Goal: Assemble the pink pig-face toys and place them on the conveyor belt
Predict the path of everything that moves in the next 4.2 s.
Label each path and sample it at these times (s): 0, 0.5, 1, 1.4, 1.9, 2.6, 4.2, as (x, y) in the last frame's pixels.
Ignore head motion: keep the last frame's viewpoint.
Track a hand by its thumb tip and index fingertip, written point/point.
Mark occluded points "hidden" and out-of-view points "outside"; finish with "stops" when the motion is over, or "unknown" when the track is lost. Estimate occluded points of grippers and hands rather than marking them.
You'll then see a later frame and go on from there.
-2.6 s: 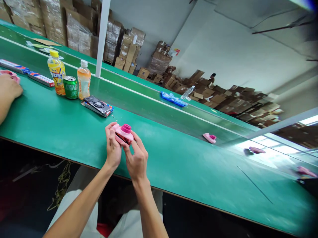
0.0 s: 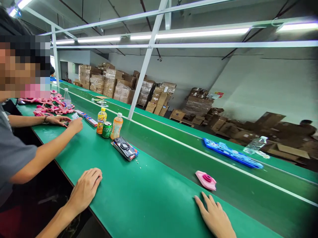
open pink toy shell with electronics: (78, 120) (78, 120) (99, 149) (146, 221) outside (130, 232) (148, 230)
left hand: (101, 177)/(103, 179) (99, 171)/(100, 165) (103, 158)/(103, 150) (147, 230)/(145, 205) (134, 211)/(134, 203) (138, 195)/(139, 206) (141, 236)/(146, 228)
right hand: (198, 206)/(193, 198) (197, 197)/(194, 192) (191, 202)/(191, 198) outside/(162, 217) (137, 199)/(136, 190) (137, 192)/(133, 194) unknown

